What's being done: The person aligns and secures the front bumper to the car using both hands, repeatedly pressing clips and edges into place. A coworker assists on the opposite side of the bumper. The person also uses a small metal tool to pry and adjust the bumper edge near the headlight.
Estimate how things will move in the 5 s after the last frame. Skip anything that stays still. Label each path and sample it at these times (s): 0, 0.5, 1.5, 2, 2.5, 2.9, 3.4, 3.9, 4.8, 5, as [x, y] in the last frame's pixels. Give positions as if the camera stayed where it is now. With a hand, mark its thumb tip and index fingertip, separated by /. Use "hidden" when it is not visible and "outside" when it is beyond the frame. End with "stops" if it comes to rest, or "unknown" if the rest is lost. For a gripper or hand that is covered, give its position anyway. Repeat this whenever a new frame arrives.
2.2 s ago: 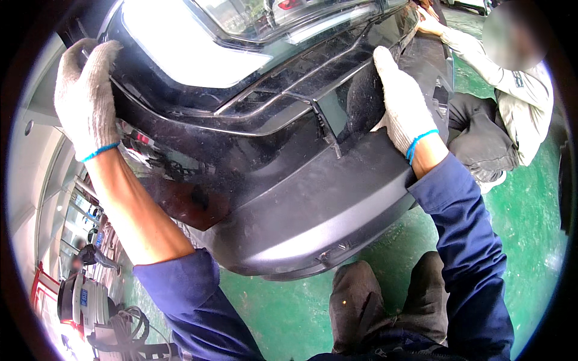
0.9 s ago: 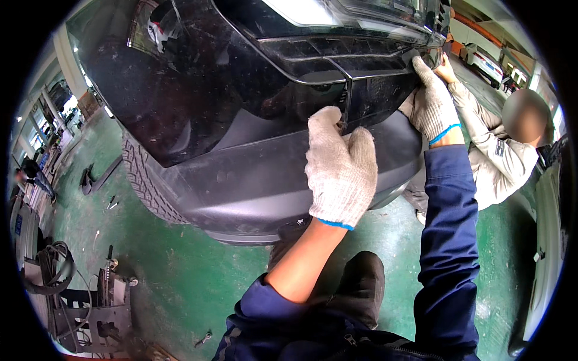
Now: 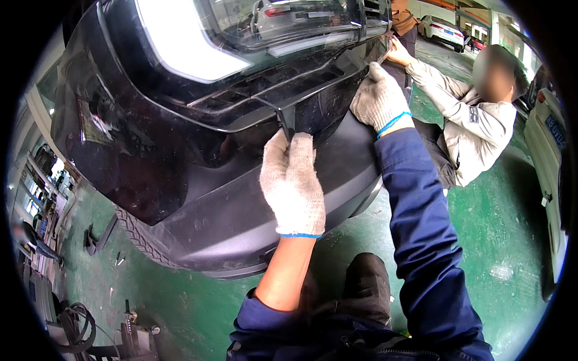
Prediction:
glossy black bumper trim panel: [341, 88] [335, 97] [329, 93] [314, 94] [315, 98] stops
left hand: [303, 138]/[297, 127] [289, 132]/[286, 131] [271, 140]/[270, 137] [267, 133]/[262, 133] [271, 135]/[272, 139] [271, 141]/[270, 146] [271, 139]/[266, 141] [277, 138]/[279, 135] [282, 138]/[284, 141] [282, 137]/[283, 139]
right hand: [371, 59]/[353, 55] [371, 64]/[346, 58] [363, 59]/[335, 65] [360, 64]/[330, 66] [360, 64]/[337, 65] [355, 65]/[343, 73] [344, 73]/[329, 81] [344, 69]/[332, 69] [339, 65]/[328, 65] [343, 62]/[330, 62]

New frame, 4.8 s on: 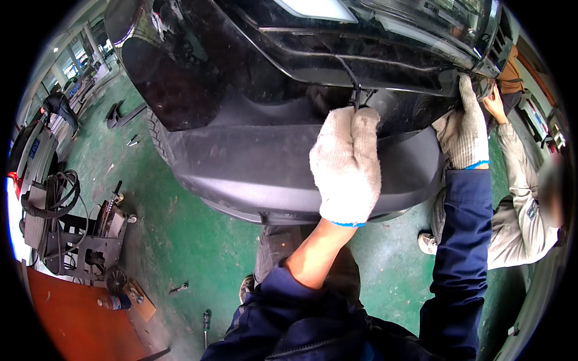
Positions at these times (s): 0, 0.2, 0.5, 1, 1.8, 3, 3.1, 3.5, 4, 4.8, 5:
glossy black bumper trim panel: [420, 101] [425, 98] [431, 97] [486, 87] [496, 72] [491, 75] [490, 75] [489, 76] [428, 78] [443, 72] [448, 75]
left hand: [365, 114]/[363, 118] [366, 114]/[363, 116] [371, 107]/[367, 114] [383, 106]/[372, 124] [371, 88]/[372, 101] [385, 74]/[384, 98] [388, 77]/[386, 100] [386, 86]/[380, 98] [379, 93]/[373, 103] [319, 79]/[295, 72] [331, 71]/[299, 60]
right hand: [462, 79]/[449, 71] [468, 80]/[453, 69] [474, 81]/[457, 71] [407, 80]/[417, 54] [411, 65]/[412, 28] [407, 67]/[413, 48] [405, 68]/[412, 50] [413, 63]/[416, 42] [435, 71]/[442, 56] [420, 126]/[443, 99] [427, 121]/[440, 107]

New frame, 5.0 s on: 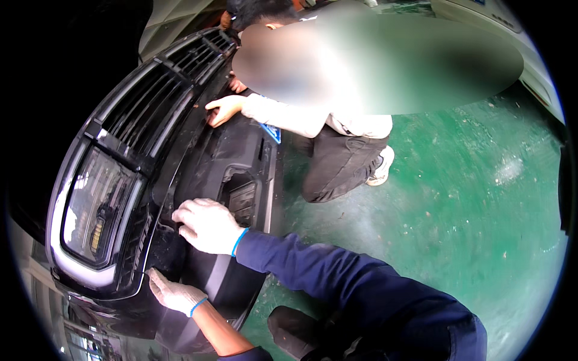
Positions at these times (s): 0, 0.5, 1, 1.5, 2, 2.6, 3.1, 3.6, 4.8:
glossy black bumper trim panel: [172, 190] [142, 189] [175, 203] [166, 213] [169, 214] [169, 206] [171, 195] [172, 196] [177, 201]
left hand: [149, 270]/[150, 268] [150, 273]/[132, 265] [167, 245]/[160, 245] [170, 244]/[168, 240] [173, 243]/[172, 241] [171, 239]/[171, 240] [175, 241]/[171, 239] [176, 244]/[169, 238] [186, 245]/[179, 241]
right hand: [185, 230]/[179, 217] [393, 238]/[397, 234] [387, 269]/[387, 256] [394, 265]/[393, 258] [389, 266]/[388, 259] [397, 264]/[396, 257] [406, 260]/[407, 251] [412, 252]/[413, 245] [408, 253]/[410, 243]

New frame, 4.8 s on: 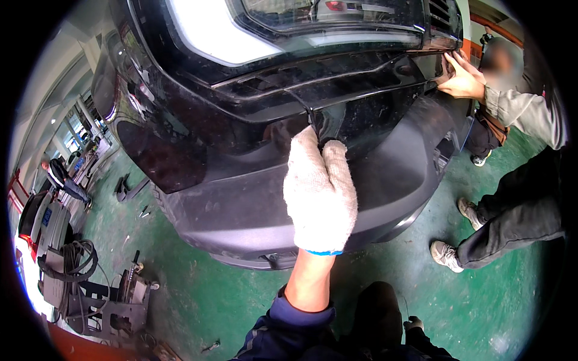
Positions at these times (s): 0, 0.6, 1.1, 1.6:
right hand: [403, 324]/[410, 318] [406, 325]/[411, 321] [399, 328]/[405, 324] [398, 332]/[404, 329]

